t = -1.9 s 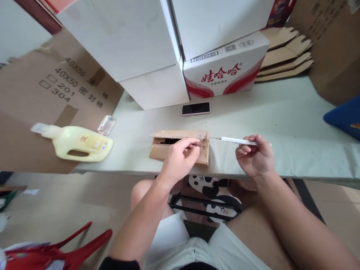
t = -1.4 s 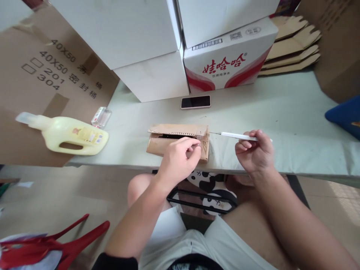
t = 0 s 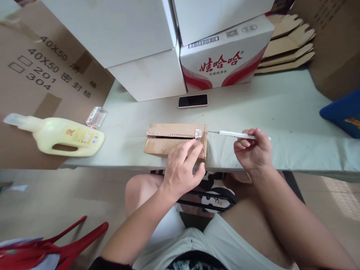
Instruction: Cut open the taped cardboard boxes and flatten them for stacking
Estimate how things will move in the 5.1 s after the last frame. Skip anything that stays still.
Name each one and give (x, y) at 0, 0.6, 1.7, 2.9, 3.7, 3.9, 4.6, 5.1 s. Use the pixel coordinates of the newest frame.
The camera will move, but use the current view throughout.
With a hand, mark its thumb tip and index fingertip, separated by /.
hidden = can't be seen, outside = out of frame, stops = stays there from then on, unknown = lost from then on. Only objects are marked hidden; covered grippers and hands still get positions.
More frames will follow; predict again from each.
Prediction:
white utility knife: (238, 135) (238, 135) (240, 132) (243, 136) (232, 151) (230, 150) (241, 147) (246, 132)
left hand: (200, 162)/(201, 146) (200, 156)/(201, 143) (193, 148)/(198, 141) (204, 167)/(202, 149) (204, 160)/(202, 145) (203, 160)/(202, 146) (203, 159)/(201, 145) (200, 159)/(202, 147)
right hand: (256, 128)/(251, 136) (255, 128)/(251, 137) (254, 128)/(252, 136) (264, 131)/(255, 140) (236, 151)/(231, 157) (234, 146)/(228, 155) (252, 139)/(246, 150) (265, 121)/(260, 132)

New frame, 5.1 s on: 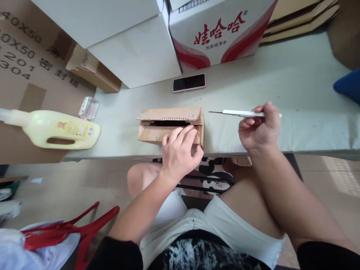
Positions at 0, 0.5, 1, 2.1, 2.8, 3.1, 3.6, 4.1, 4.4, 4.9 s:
small brown cardboard box: (171, 127) (171, 126) (173, 127) (173, 127) (174, 120) stops
white utility knife: (245, 113) (245, 114) (242, 108) (239, 113) (236, 111) stops
left hand: (196, 145)/(198, 132) (195, 146)/(197, 128) (168, 128)/(168, 118) (193, 118)/(197, 114) (186, 90)/(189, 88) (186, 89)/(189, 88) (185, 90)/(190, 86) (187, 91)/(191, 83) (185, 93)/(189, 93) (191, 89)/(195, 92)
right hand: (267, 99)/(261, 112) (265, 99)/(259, 113) (235, 110)/(236, 112) (221, 127)/(225, 120) (220, 123)/(222, 114) (218, 124)/(220, 115) (216, 124)/(217, 114) stops

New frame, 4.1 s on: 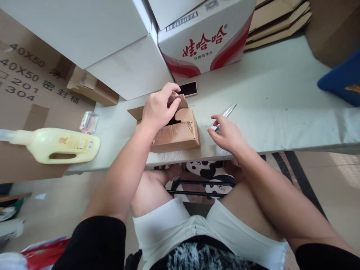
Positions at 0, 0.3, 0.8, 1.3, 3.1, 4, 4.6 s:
small brown cardboard box: (168, 127) (168, 128) (168, 128) (168, 128) (166, 135) (175, 136) (164, 135)
left hand: (177, 101)/(181, 93) (176, 103)/(180, 102) (181, 99)/(185, 101) (161, 95)/(170, 91) (156, 158)/(147, 147) (159, 161)/(153, 146) (134, 141)/(144, 138)
right hand: (209, 129)/(210, 118) (209, 129)/(209, 119) (209, 129)/(208, 120) (207, 130)/(206, 123) (187, 155)/(186, 137) (220, 136)/(205, 118) (193, 141)/(190, 121)

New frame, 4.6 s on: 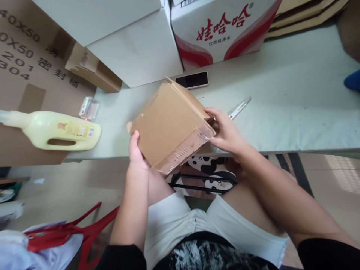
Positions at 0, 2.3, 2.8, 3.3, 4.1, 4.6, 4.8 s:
small brown cardboard box: (172, 126) (201, 126) (251, 31) outside hidden hidden hidden
small brown cardboard box: (95, 69) (95, 69) (95, 69) (95, 69) (95, 69) (92, 76) (99, 87)
left hand: (139, 131)/(149, 129) (146, 113)/(153, 110) (147, 115)/(155, 115) (147, 111)/(154, 113) (101, 120)/(106, 118) (97, 120)/(100, 118) (97, 128)/(100, 129)

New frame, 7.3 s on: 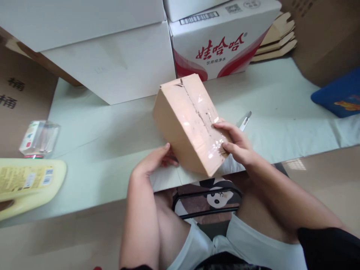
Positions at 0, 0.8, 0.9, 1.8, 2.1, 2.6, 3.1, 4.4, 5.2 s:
white utility knife: (245, 121) (245, 121) (245, 121) (248, 134) (244, 143) (212, 173) (211, 184) (237, 138) (237, 138)
small brown cardboard box: (191, 124) (173, 139) (174, 137) (179, 139) (181, 139) (179, 136) (185, 141) (186, 128) (192, 132)
left hand: (168, 139)/(173, 151) (133, 132)/(125, 125) (134, 132)/(129, 125) (138, 136)/(129, 125) (144, 136)/(142, 127) (144, 135)/(142, 127) (143, 136)/(143, 133) (136, 141)/(143, 134) (152, 143)/(153, 138)
right hand: (220, 144)/(209, 126) (216, 137)/(215, 123) (223, 135)/(225, 126) (258, 147)/(254, 144) (257, 168)/(252, 159) (230, 184)/(217, 173) (231, 191)/(209, 175) (192, 160)/(205, 158) (222, 144)/(223, 135)

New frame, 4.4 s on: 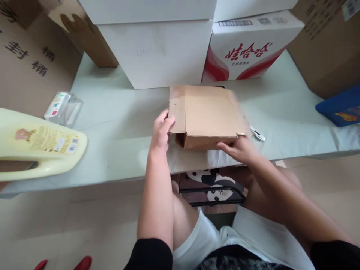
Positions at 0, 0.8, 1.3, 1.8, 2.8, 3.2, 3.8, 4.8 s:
small brown cardboard box: (207, 117) (212, 122) (206, 127) (238, 119) hidden hidden hidden hidden
left hand: (173, 116)/(176, 113) (182, 122)/(182, 119) (174, 114)/(175, 117) (169, 112)/(178, 111) (161, 111)/(167, 111) (135, 120)/(138, 119) (104, 126)/(110, 109) (114, 130)/(116, 124)
right hand: (215, 143)/(225, 144) (246, 130)/(245, 124) (271, 134)/(276, 123) (272, 146)/(268, 152) (245, 96)/(244, 96) (163, 95)/(159, 94) (103, 153)/(103, 145) (81, 59)/(84, 63)

